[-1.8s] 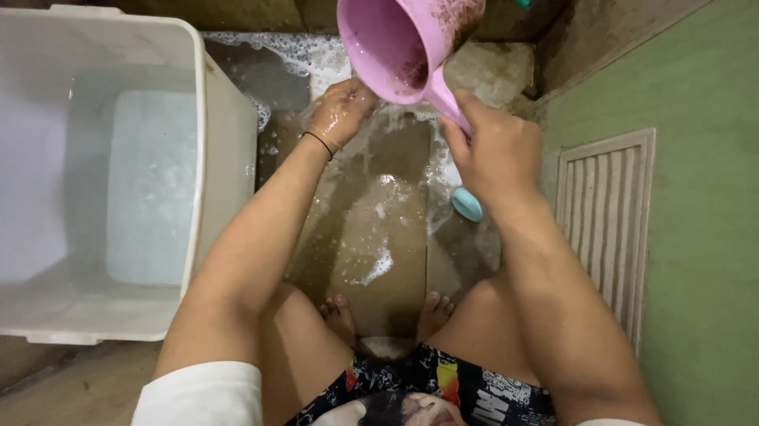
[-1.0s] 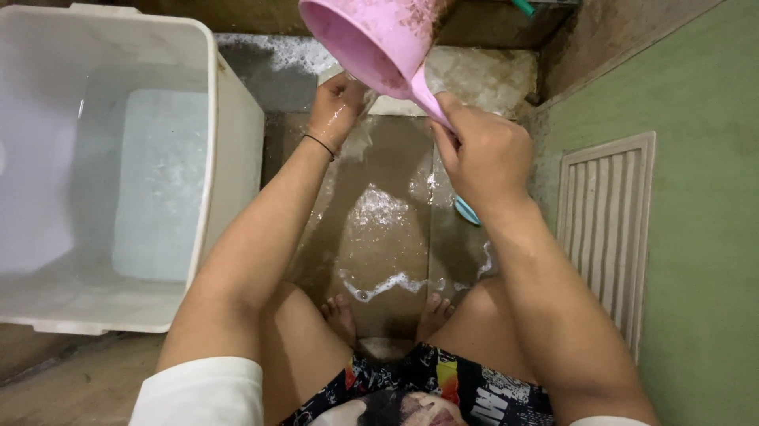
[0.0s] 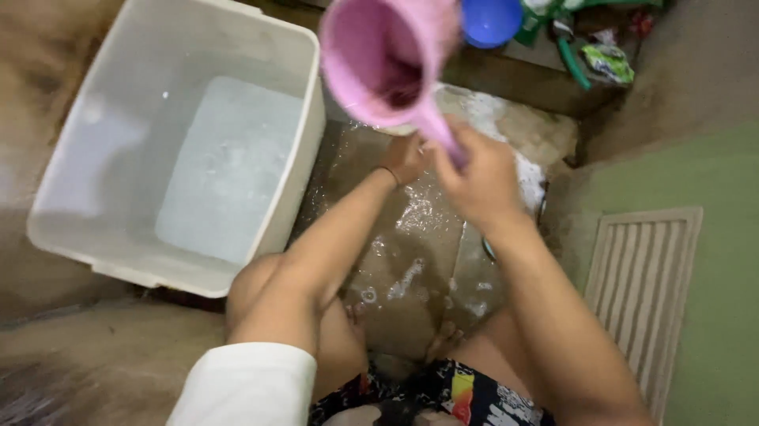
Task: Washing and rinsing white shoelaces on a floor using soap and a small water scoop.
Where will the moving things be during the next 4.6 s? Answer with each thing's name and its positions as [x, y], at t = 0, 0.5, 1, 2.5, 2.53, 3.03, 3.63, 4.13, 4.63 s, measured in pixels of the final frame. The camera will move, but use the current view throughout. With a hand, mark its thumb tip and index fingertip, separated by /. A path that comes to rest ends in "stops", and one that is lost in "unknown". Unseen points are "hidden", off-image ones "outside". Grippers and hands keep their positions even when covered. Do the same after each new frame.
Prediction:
pink plastic water scoop: [385, 57] [222, 160] [250, 210] stops
bundle of white shoelaces: hidden hidden [435, 161] [468, 168] [470, 167] [440, 154] [425, 144] [475, 153] [490, 174]
left hand: [431, 148]/[428, 148] [440, 144]/[438, 155] [432, 75]/[443, 116] [453, 132]/[449, 169] [451, 131]/[456, 171] [433, 124]/[450, 132] [399, 98]/[434, 109] [489, 155]/[484, 117] [475, 128]/[470, 108]
right hand: [433, 147]/[438, 128] [262, 140]/[257, 129] [483, 148]/[431, 164] [470, 136]/[468, 163] [473, 134]/[467, 164] [439, 153]/[467, 106] [468, 166]/[469, 146] [521, 136]/[458, 126] [528, 121]/[499, 162]

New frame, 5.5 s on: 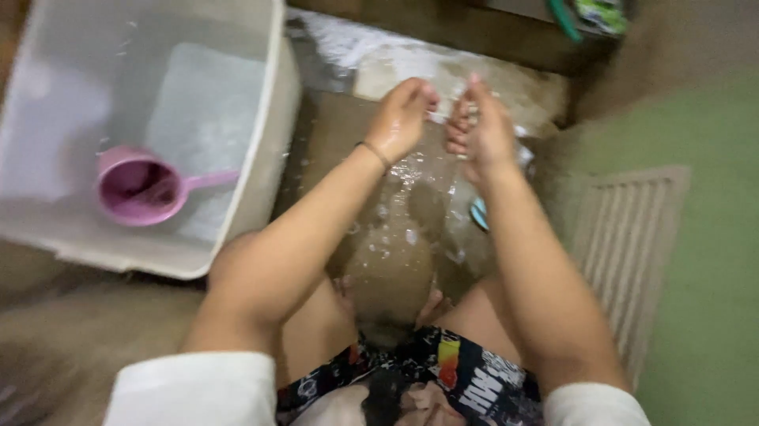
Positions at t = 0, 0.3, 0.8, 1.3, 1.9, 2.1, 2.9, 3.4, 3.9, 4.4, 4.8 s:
pink plastic water scoop: [139, 186] [139, 186] [119, 179] [107, 169] [161, 169] [171, 160] [193, 19] [402, 85] [416, 92] stops
bundle of white shoelaces: [470, 118] [457, 135] [447, 137] [454, 137] [443, 133] [440, 133] [469, 123] [443, 127] [451, 130] [445, 143] [440, 152]
left hand: [431, 85]/[434, 103] [281, 55]/[280, 67] [186, 166]/[157, 161] [130, 163]/[122, 172] [166, 196]/[165, 198] [172, 187]/[179, 188] [193, 83]/[198, 76] [389, 150]/[389, 136] [411, 163]/[404, 148] [411, 164]/[405, 155] [413, 165]/[406, 154]
right hand: [471, 77]/[466, 114] [430, 135]/[450, 152] [423, 144]/[446, 152] [429, 143]/[453, 152] [418, 139]/[445, 152] [418, 138]/[442, 151] [481, 79]/[456, 100] [471, 96]/[442, 110] [477, 90]/[437, 114] [440, 105]/[432, 116] [444, 100]/[437, 119]

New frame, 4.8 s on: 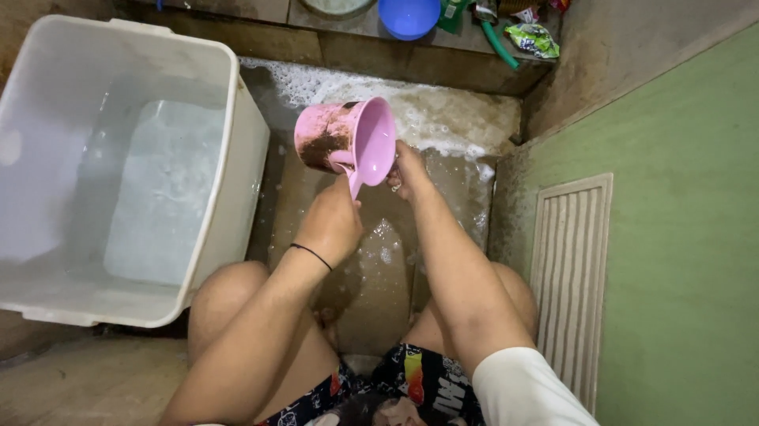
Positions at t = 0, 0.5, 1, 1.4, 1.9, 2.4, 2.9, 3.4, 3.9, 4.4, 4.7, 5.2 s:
pink plastic water scoop: [346, 138] [350, 137] [360, 135] [358, 134] [349, 139] [359, 142] [344, 127] [348, 122] [320, 111] [274, 90] [291, 95] [295, 95]
bundle of white shoelaces: [396, 185] [400, 162] [401, 175] [409, 148] [403, 167] [396, 163] [390, 159] [393, 156] [387, 153] [385, 174] stops
left hand: [358, 203]/[353, 193] [359, 206]/[351, 186] [367, 210]/[358, 183] [367, 206]/[357, 185] [352, 203]/[340, 181] [363, 214]/[357, 190] [352, 208]/[345, 181] [353, 210]/[347, 181] [319, 185]/[306, 165] [285, 162]/[279, 148] [297, 166]/[293, 151] [299, 168]/[296, 150]
right hand: [393, 137]/[389, 154] [399, 138]/[386, 146] [406, 128]/[383, 136] [416, 127]/[407, 144] [398, 135]/[396, 149] [394, 132]/[381, 147] [396, 137]/[383, 147] [399, 132]/[384, 140] [405, 129]/[381, 125] [402, 159]/[379, 130] [410, 160]/[384, 127] [409, 160]/[381, 127]

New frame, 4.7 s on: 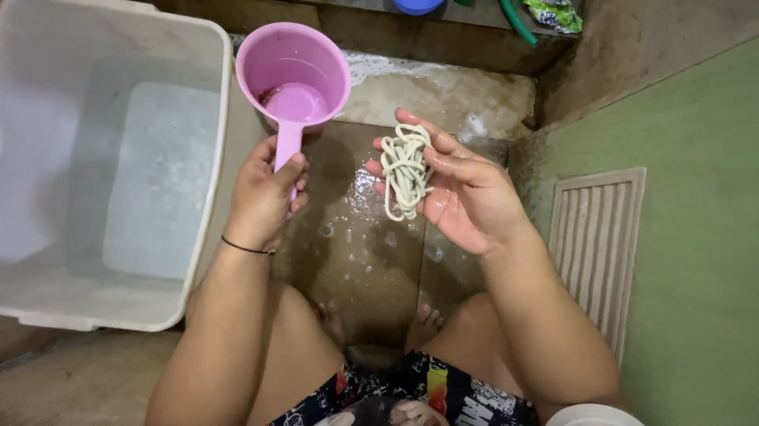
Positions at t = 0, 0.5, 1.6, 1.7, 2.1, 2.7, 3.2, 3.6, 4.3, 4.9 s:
pink plastic water scoop: [293, 78] [298, 78] [368, 104] [381, 105] [423, 107] [338, 64] [319, 60] [317, 63] [297, 68] [87, 137]
bundle of white shoelaces: [406, 170] [405, 173] [414, 145] [410, 155] [408, 153] [406, 149] [425, 143] [421, 148] [416, 154] [407, 152]
left hand: [301, 157]/[297, 140] [304, 159]/[299, 139] [353, 200]/[352, 168] [356, 210]/[360, 179] [365, 210]/[383, 183] [328, 183]/[329, 151] [318, 175]/[314, 143] [318, 174]/[311, 142] [292, 164]/[284, 144] [149, 161]/[119, 141]
right hand: [429, 155]/[399, 116] [429, 154]/[396, 117] [424, 113]/[408, 127] [414, 120]/[403, 134] [412, 117]/[405, 134] [409, 122]/[400, 135] [429, 104]/[424, 138] [431, 105]/[435, 132] [414, 115]/[416, 130] [398, 132]/[404, 128]

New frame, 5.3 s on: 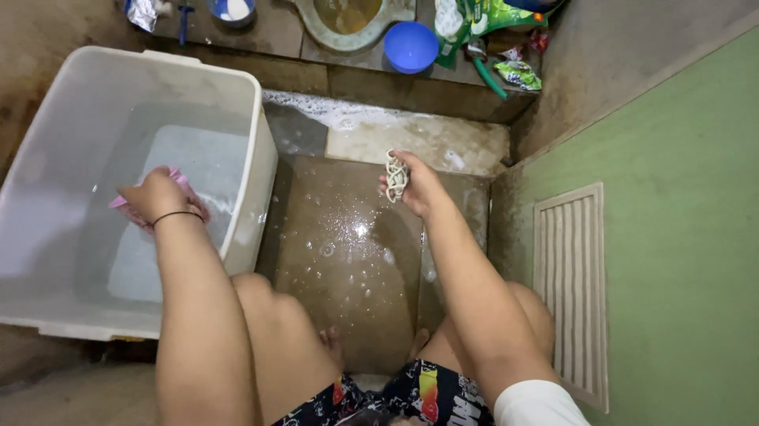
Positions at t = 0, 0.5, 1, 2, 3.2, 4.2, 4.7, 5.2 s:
pink plastic water scoop: [168, 195] [201, 193] stops
bundle of white shoelaces: [395, 176] [377, 166] [344, 178] hidden hidden hidden [408, 180] [408, 181]
left hand: [167, 183]/[157, 178] [343, 139]/[363, 157] [323, 134]/[340, 149] [383, 157]/[388, 203] [418, 168]/[403, 132] [369, 135]/[373, 138] [387, 167]/[387, 163] [192, 144]/[169, 151]
right hand: [396, 153]/[391, 155] [390, 150]/[378, 140] [399, 170]/[391, 132] [424, 144]/[367, 175] [415, 162]/[397, 171] [402, 143]/[404, 174] [409, 141]/[396, 163] [408, 149]/[396, 161]

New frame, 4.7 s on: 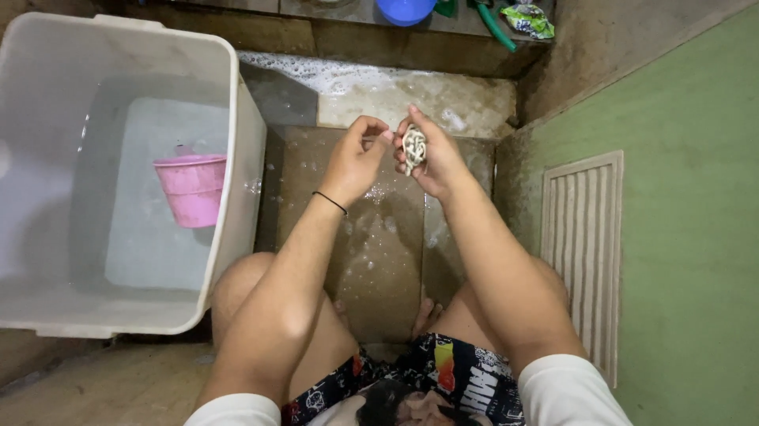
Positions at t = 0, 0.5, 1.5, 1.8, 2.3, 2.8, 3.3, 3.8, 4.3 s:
pink plastic water scoop: [192, 188] [192, 188] [167, 214] [179, 231] [143, 250] [153, 249] [114, 184] [371, 132] [391, 121]
bundle of white shoelaces: [413, 149] [413, 150] [398, 152] [403, 150] [391, 153] [376, 163] [394, 147] [405, 126] [397, 154]
left hand: [389, 137]/[389, 132] [172, 117]/[148, 126] [162, 193]/[163, 179] [167, 205]/[141, 172] [130, 218]/[139, 218] [187, 251]/[178, 251] [143, 180]/[148, 179] [320, 179]/[315, 164] [371, 184]/[360, 174]
right hand: [413, 106]/[399, 130] [412, 115]/[399, 128] [395, 116]/[383, 129] [399, 112]/[387, 126] [384, 118]/[374, 132] [364, 127]/[356, 143] [405, 96]/[377, 122] [414, 95]/[397, 104] [400, 107]/[387, 136]

